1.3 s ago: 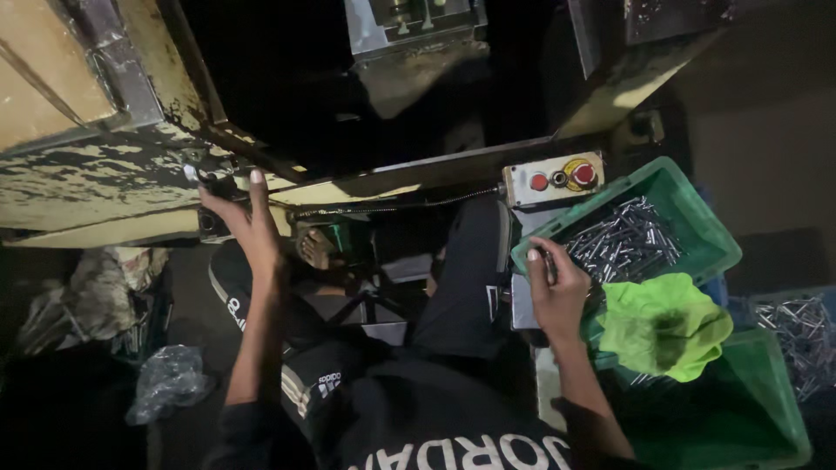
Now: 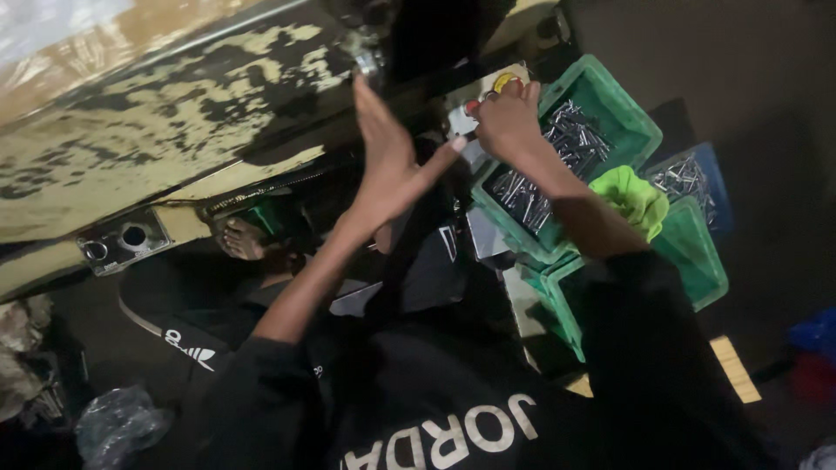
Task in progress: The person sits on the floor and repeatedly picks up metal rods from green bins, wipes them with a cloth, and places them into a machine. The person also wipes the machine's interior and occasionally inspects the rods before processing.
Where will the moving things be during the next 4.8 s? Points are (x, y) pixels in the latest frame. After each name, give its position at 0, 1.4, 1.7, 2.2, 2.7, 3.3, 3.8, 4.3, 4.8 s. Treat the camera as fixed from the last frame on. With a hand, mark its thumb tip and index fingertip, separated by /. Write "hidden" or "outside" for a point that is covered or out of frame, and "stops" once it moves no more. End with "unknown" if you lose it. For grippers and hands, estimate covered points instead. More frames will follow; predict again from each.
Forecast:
bright green cloth: (631, 200) (631, 200) (631, 200) (631, 200) (631, 200) (678, 228) (587, 242) (307, 269) (323, 312)
sliding machine door with plastic-covered cardboard panel: (150, 85) outside stops
thin metal rod: hidden (522, 203) (622, 298) (730, 401) hidden hidden hidden hidden hidden
left hand: (459, 144)/(358, 79) (360, 189)/(356, 178) (328, 260)/(337, 228) (337, 237)/(332, 236) (334, 246)/(332, 250) (330, 261)/(316, 253) (339, 249)/(331, 236) (350, 227)/(359, 206) (346, 259)/(339, 240)
right hand: (483, 124)/(477, 112) (515, 218)/(513, 193) (628, 272)/(638, 256) (722, 408)/(734, 405) (757, 408)/(766, 395) (591, 229)/(652, 206) (581, 231)/(588, 217) (385, 270)/(357, 187) (396, 310)/(381, 276)

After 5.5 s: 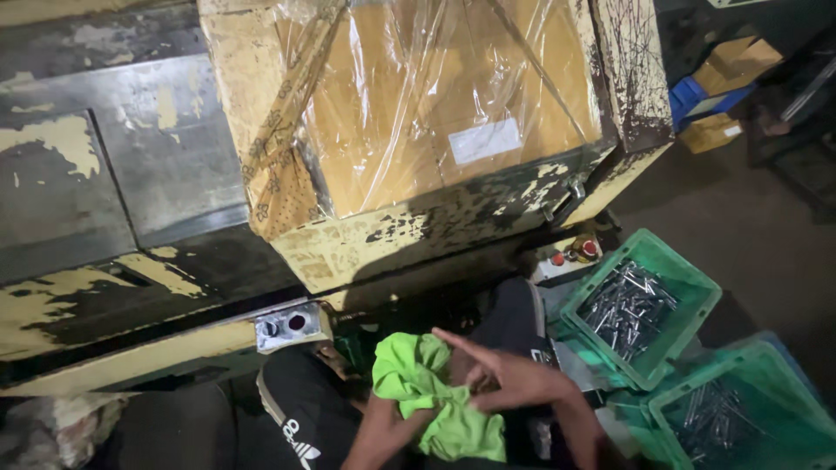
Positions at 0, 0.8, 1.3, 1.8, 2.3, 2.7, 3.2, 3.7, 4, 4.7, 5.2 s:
bright green cloth: (431, 392) (398, 401) (419, 381) (522, 363) (490, 372) (356, 393) (361, 386) (369, 387) (373, 385) (381, 384) (374, 385)
thin metal rod: hidden hidden hidden hidden hidden hidden hidden (596, 288) (613, 288) (680, 300) (682, 316)
left hand: (432, 407)/(423, 378) (425, 383)/(432, 389) (450, 377)/(447, 355) (524, 434)/(518, 378) (469, 414)/(464, 376) (366, 394)/(358, 375) (360, 392)/(344, 375) (366, 393)/(351, 379) (370, 390)/(360, 376) (379, 388)/(367, 372) (369, 391)/(357, 376)
right hand: (471, 412)/(440, 334) (443, 456)/(419, 411) (435, 432)/(420, 403) (502, 361)/(499, 345) (478, 352)/(482, 343) (489, 374)/(473, 344) (602, 298)/(602, 282) (594, 290)/(592, 282) (604, 288)/(604, 282) (711, 302)/(720, 295) (711, 313)/(726, 309)

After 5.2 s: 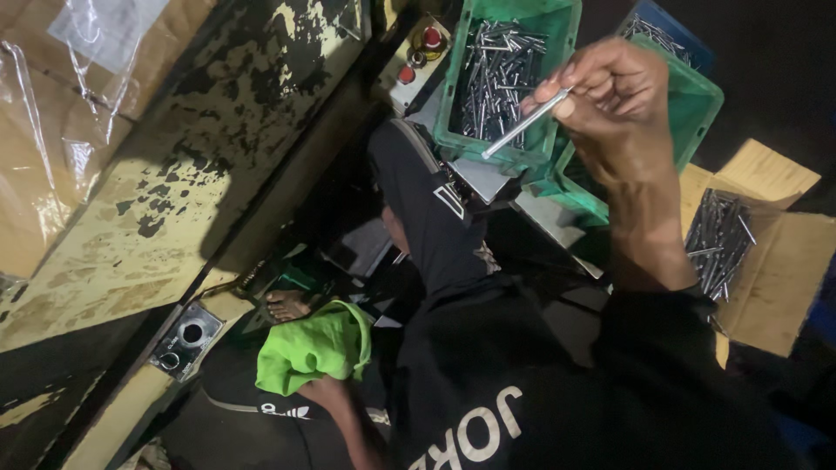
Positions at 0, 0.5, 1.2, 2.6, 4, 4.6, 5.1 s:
bright green cloth: (313, 347) (313, 342) (388, 258) (452, 249) (688, 243) stops
sliding machine door with plastic-covered cardboard panel: (124, 117) (124, 117) (124, 117) (124, 117) (124, 117) (124, 117) (51, 70)
thin metal rod: (526, 123) (513, 91) hidden hidden hidden hidden hidden
thin metal rod: hidden hidden hidden hidden (600, 173) (614, 162) (628, 149)
left hand: (319, 348)/(301, 343) (317, 340)/(305, 332) (427, 315)/(399, 283) (427, 289)/(398, 252) (396, 269)/(395, 250) (366, 195)/(356, 177) (401, 51)/(372, 23)
right hand: (556, 97)/(567, 84) (539, 78)/(546, 61) (395, 256)/(381, 241) (446, 307)/(417, 271) (614, 172)/(608, 166) (581, 185)/(581, 184) (587, 190)/(575, 183)

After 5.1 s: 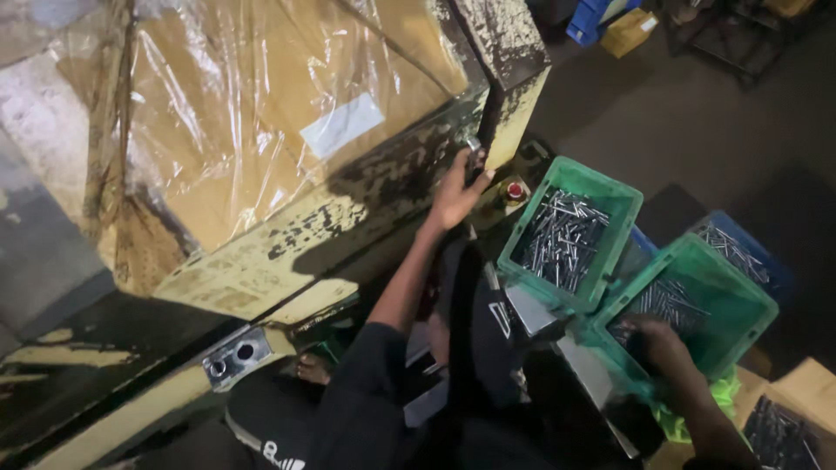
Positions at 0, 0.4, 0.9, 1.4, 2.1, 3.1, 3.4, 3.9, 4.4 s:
sliding machine door with plastic-covered cardboard panel: (274, 131) (222, 149) (42, 228) outside stops
thin metal rod: (672, 297) (686, 287) (467, 193) (296, 110) hidden (273, 79) (267, 86) (268, 85) (262, 91)
thin metal rod: hidden hidden hidden hidden (256, 91) (280, 85) (283, 87) hidden hidden
left hand: (493, 172)/(476, 149) (462, 202)/(446, 175) (308, 293)/(288, 280) (275, 362)/(246, 361) (263, 360)/(236, 363) (259, 361)/(238, 363) (260, 361)/(238, 363) (255, 364)/(225, 373) (248, 364)/(212, 373)
right hand: (630, 326)/(619, 316) (674, 295)/(675, 280) (452, 200)/(450, 202) (296, 107)/(289, 108) (260, 82)/(255, 81) (288, 75)/(279, 72) (292, 69)/(272, 83) (284, 67)/(278, 77) (272, 76)/(268, 96)

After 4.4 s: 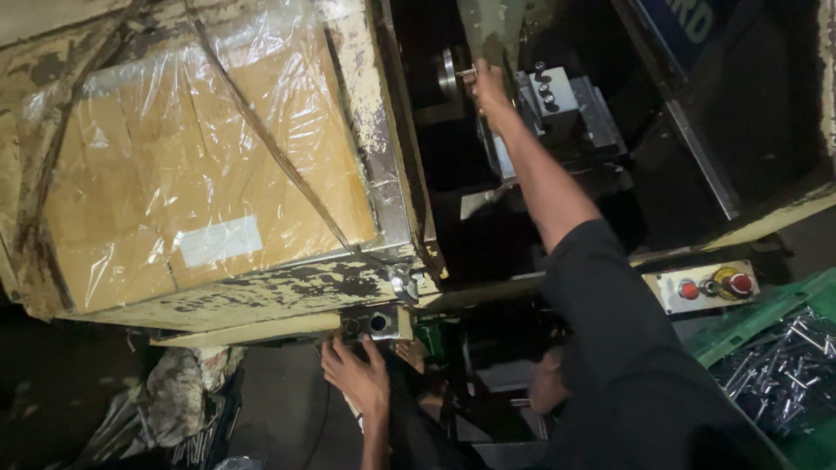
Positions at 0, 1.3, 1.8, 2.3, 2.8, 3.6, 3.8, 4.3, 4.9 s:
sliding machine door with plastic-covered cardboard panel: (209, 180) (209, 180) (209, 180) (209, 180) (209, 180) (342, 275) (327, 272) (418, 218) (507, 192)
thin metal rod: hidden hidden hidden hidden (473, 115) (719, 302) (713, 298) (717, 296) (722, 294)
left hand: (366, 336)/(338, 329) (362, 332)/(348, 332) (351, 314)/(352, 322) (354, 320)/(345, 313) (396, 328)/(381, 310) (455, 349)/(381, 313) (446, 342)/(371, 317) (576, 377)/(503, 302) (747, 358)/(685, 244)
right hand: (481, 59)/(469, 79) (445, 79)/(463, 86) (441, 77)/(452, 86) (435, 78)/(451, 82) (453, 110)/(472, 96) (720, 310)/(711, 302) (719, 308)/(710, 298) (732, 305)/(724, 299) (721, 298)/(725, 299)

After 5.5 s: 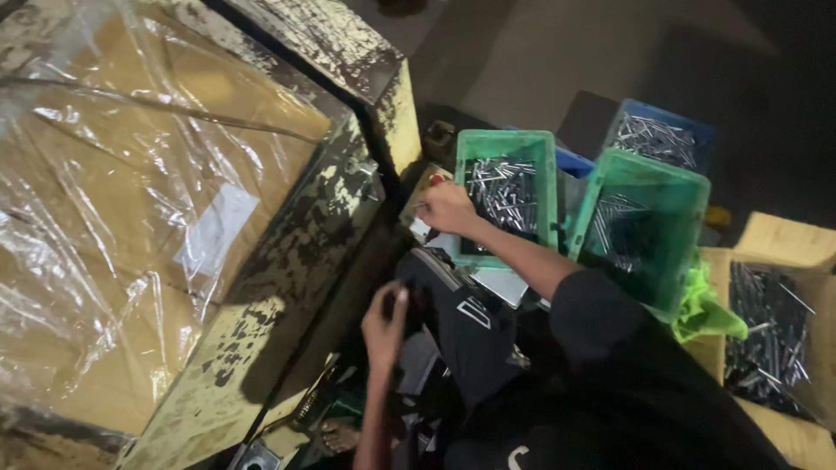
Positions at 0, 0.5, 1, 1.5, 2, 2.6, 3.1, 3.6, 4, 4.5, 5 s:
thin metal rod: (421, 206) (424, 204) (450, 229) hidden hidden hidden hidden hidden hidden hidden hidden
left hand: (401, 295)/(395, 287) (393, 388)/(383, 380) (402, 385)/(395, 383) (412, 381)/(404, 377) (405, 387)/(397, 378) (340, 441)/(335, 436) (314, 468)/outside (313, 467)/(307, 466) stops
right hand: (420, 209)/(421, 208) (452, 176)/(404, 182) (494, 194)/(424, 203) (726, 252)/(712, 248) (658, 209)/(656, 190) (519, 171)/(511, 167) (502, 173)/(493, 171) (489, 178)/(482, 172) (497, 159)/(491, 151) (504, 151)/(498, 137) (512, 152)/(504, 138)

